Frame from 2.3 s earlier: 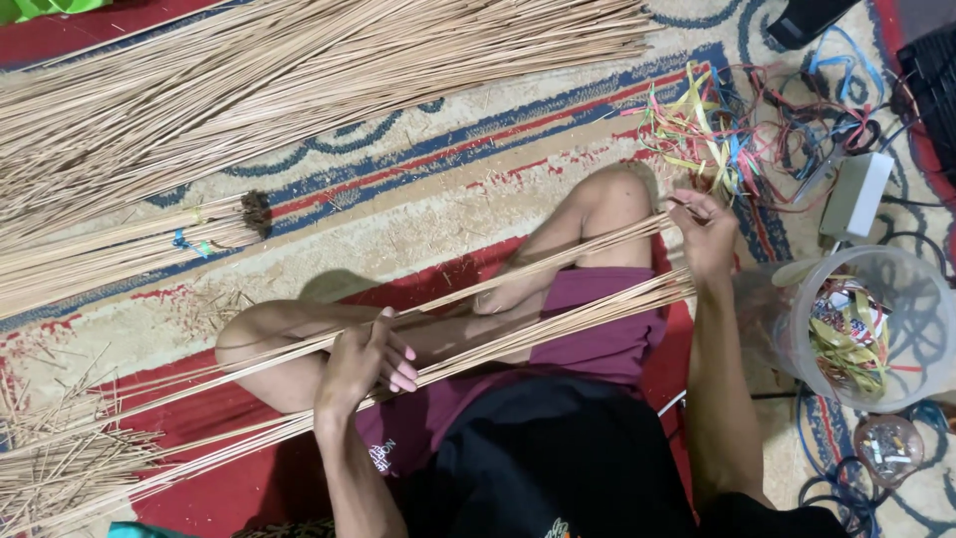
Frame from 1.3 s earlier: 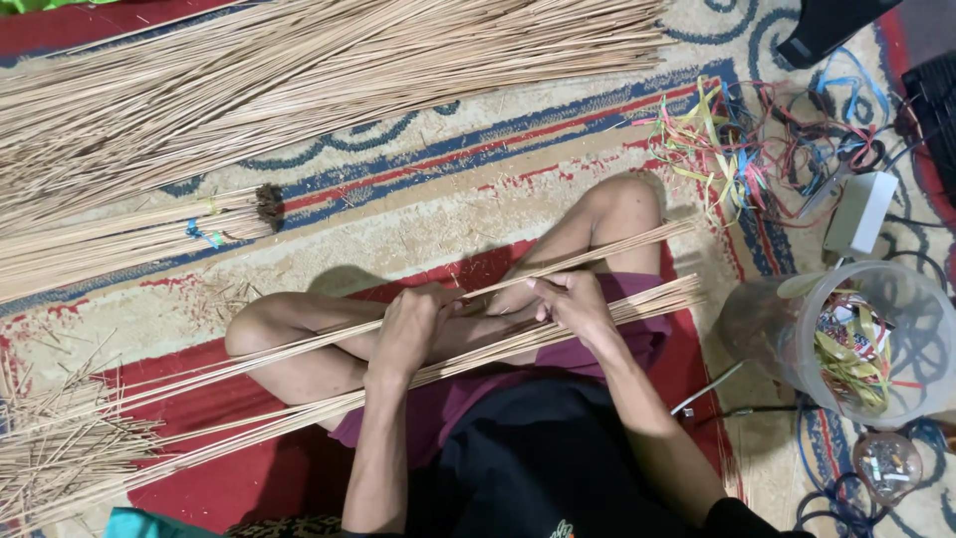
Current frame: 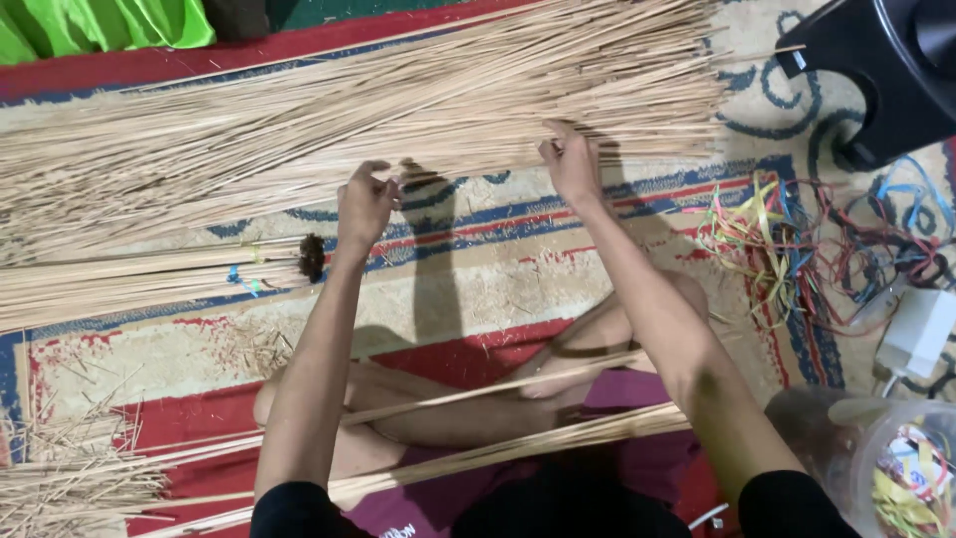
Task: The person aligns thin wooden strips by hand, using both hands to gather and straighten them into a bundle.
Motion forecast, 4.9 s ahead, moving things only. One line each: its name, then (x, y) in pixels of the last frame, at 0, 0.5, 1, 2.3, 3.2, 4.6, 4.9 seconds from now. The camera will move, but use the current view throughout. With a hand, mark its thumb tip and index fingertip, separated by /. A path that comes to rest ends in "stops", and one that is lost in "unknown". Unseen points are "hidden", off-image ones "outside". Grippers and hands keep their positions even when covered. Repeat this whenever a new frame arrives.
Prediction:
single thin wooden strip: hidden hidden (578, 177) (779, 255) (734, 324) (720, 314) (721, 325)
left hand: (395, 179)/(391, 166) (391, 162)/(386, 138) (410, 191)/(404, 183) (461, 302)/(490, 300) (482, 342)/(504, 340) (484, 372)/(499, 363) (472, 368)/(489, 361)
right hand: (539, 149)/(535, 124) (536, 146)/(530, 144) (618, 179)/(629, 155) (633, 270)/(619, 278) (615, 315)/(587, 324) (603, 310)/(575, 341) (581, 334)/(560, 341)

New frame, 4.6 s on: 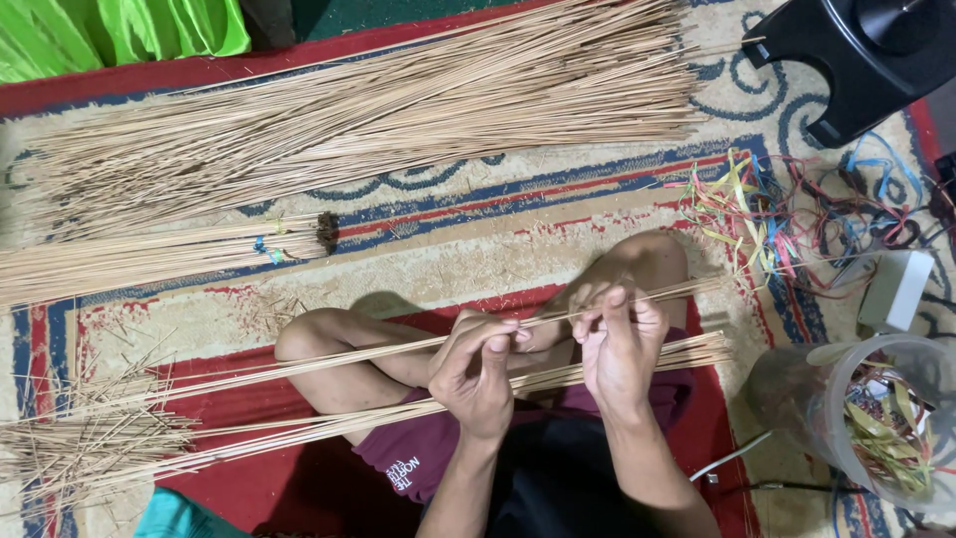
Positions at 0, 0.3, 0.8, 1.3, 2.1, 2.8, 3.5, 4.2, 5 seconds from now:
single thin wooden strip: (724, 278) (725, 287) (727, 286) (722, 286) (668, 298) (629, 297) (643, 302) (640, 296) (597, 301)
left hand: (504, 328)/(517, 324) (493, 326)/(509, 324) (505, 321)/(521, 321) (517, 318)/(530, 321) (502, 310)/(517, 313) (482, 304)/(505, 305) (497, 301)/(520, 321) (488, 299)/(516, 302) (471, 307)/(502, 312)
right hand: (615, 284)/(589, 315) (594, 302)/(574, 313) (584, 303)/(574, 317) (579, 298)/(567, 343) (572, 300)/(555, 315) (587, 291)/(556, 277) (563, 296)/(551, 281) (572, 291)/(558, 274) (590, 296)/(569, 294)

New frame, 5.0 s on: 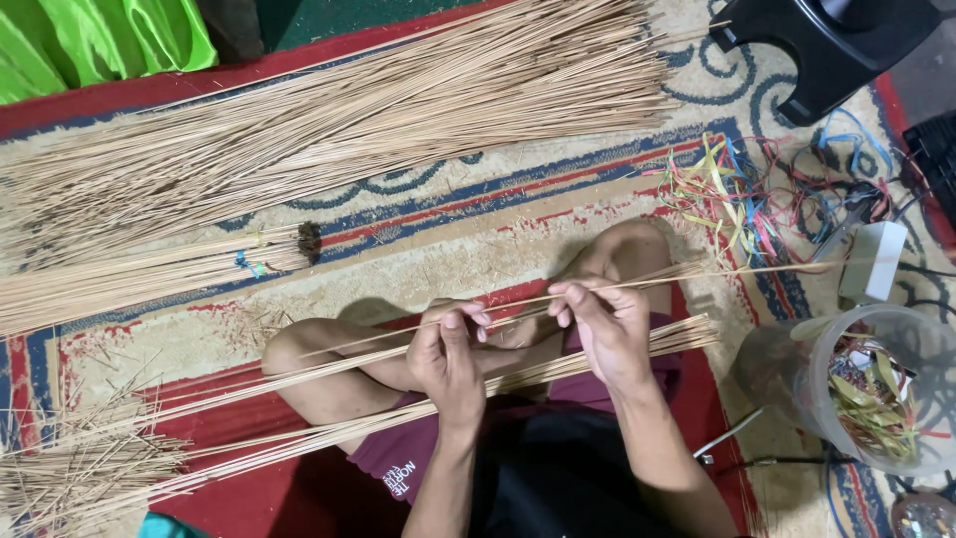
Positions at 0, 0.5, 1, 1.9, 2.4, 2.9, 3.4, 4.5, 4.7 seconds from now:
single thin wooden strip: (575, 293) (524, 304) (582, 287) (553, 297) (522, 315) (550, 316) (497, 319) (447, 343) (469, 346)
left hand: (450, 308)/(482, 310) (450, 303)/(477, 309) (473, 301)/(499, 307) (456, 303)/(480, 309) (449, 311)/(475, 316) (479, 315)/(491, 316) (474, 320)/(484, 317) (495, 325)/(512, 321) (503, 324)/(516, 325)
right hand: (569, 289)/(548, 288) (561, 291)/(545, 295) (556, 287)/(543, 281) (573, 286)/(560, 275) (545, 319)/(536, 315) (547, 330)/(528, 313) (543, 332)/(530, 304) (564, 303)/(545, 306) (562, 292)/(543, 309)

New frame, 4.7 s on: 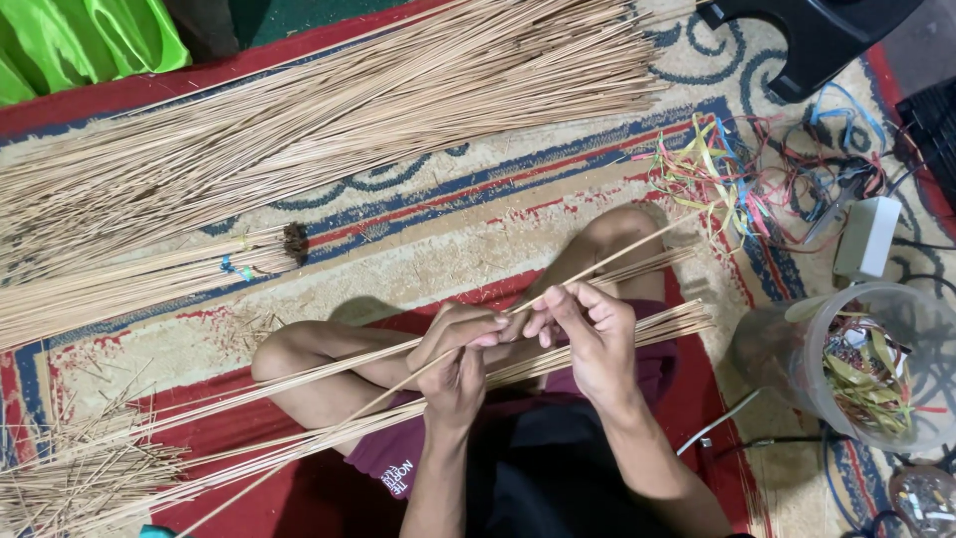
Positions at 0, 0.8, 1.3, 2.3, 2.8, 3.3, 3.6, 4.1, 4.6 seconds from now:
single thin wooden strip: (456, 348) (496, 320) (503, 314) (498, 302) (453, 334) (484, 320) (483, 342) (507, 305) (502, 305)
left hand: (487, 326)/(502, 326) (486, 328)/(503, 320) (482, 325)/(495, 321) (450, 315)/(469, 313) (487, 316)/(502, 321) (479, 317)/(498, 316) (501, 330)/(516, 323) (445, 308)/(466, 310) (501, 304)/(500, 300)
right hand: (550, 288)/(531, 306) (554, 305)/(542, 314) (541, 290)/(527, 301) (522, 310)/(539, 255) (565, 277)/(557, 295) (544, 289)/(524, 297) (548, 279)/(528, 308) (510, 305)/(510, 316) (550, 294)/(540, 293)

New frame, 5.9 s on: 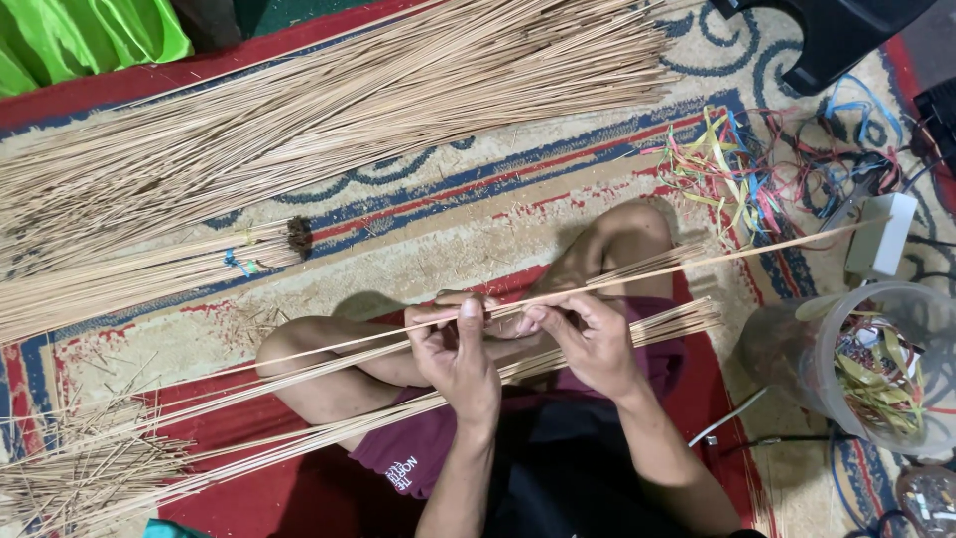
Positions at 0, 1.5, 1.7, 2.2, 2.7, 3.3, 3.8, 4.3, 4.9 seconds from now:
single thin wooden strip: (500, 306) (449, 307) (445, 310) (439, 317) (437, 314) (405, 328) (382, 335) (375, 338) (348, 335)
left hand: (466, 302)/(450, 323) (483, 294)/(459, 305) (489, 296)/(456, 305) (478, 302)/(452, 311) (503, 301)/(461, 310) (495, 303)/(480, 305) (504, 300)/(494, 308) (524, 301)/(459, 318) (496, 299)/(453, 308)
right hand: (525, 309)/(520, 308) (564, 286)/(542, 279) (545, 292)/(535, 288) (538, 303)/(526, 297) (563, 294)/(552, 293) (560, 292)/(542, 277) (559, 289)/(539, 286) (547, 303)/(536, 303) (551, 293)/(540, 296)

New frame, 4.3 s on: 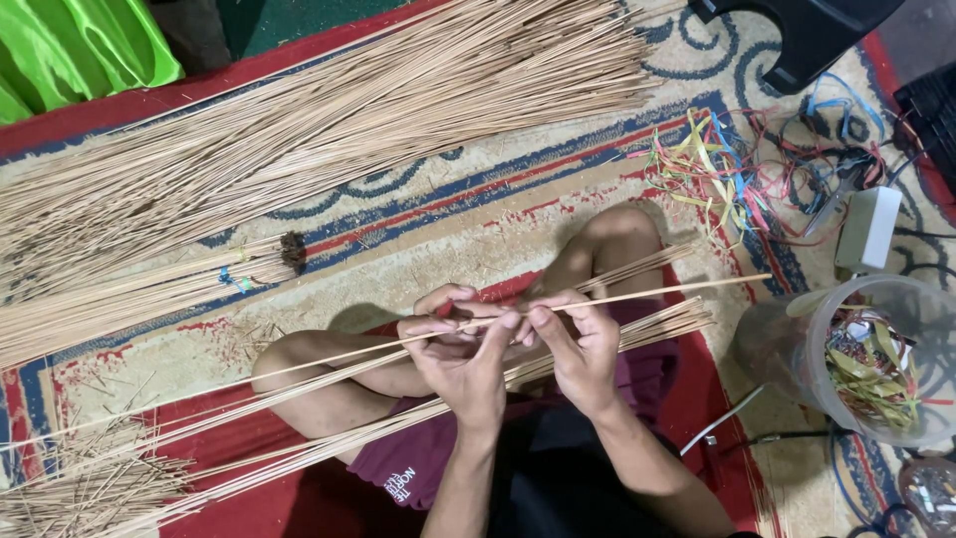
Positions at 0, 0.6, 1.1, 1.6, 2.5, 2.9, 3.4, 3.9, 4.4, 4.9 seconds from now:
single thin wooden strip: (366, 350) (339, 348) (330, 351) (329, 331) (319, 349) (303, 350) (299, 341) (294, 352) (300, 382) (294, 382)
left hand: (511, 308)/(448, 327) (485, 307)/(443, 318) (486, 304)/(441, 319) (463, 302)/(429, 315) (465, 311)/(433, 324) (434, 312)/(403, 326) (460, 306)/(429, 319) (455, 308)/(423, 320) (460, 311)/(457, 319) (450, 308)/(448, 314)
right hand: (535, 309)/(524, 310) (538, 299)/(528, 302) (551, 290)/(538, 295) (524, 314)/(517, 309) (532, 304)/(525, 320) (569, 286)/(557, 312) (549, 297)/(533, 316) (548, 309)/(526, 297) (550, 278)/(533, 291) (518, 329)/(518, 346)

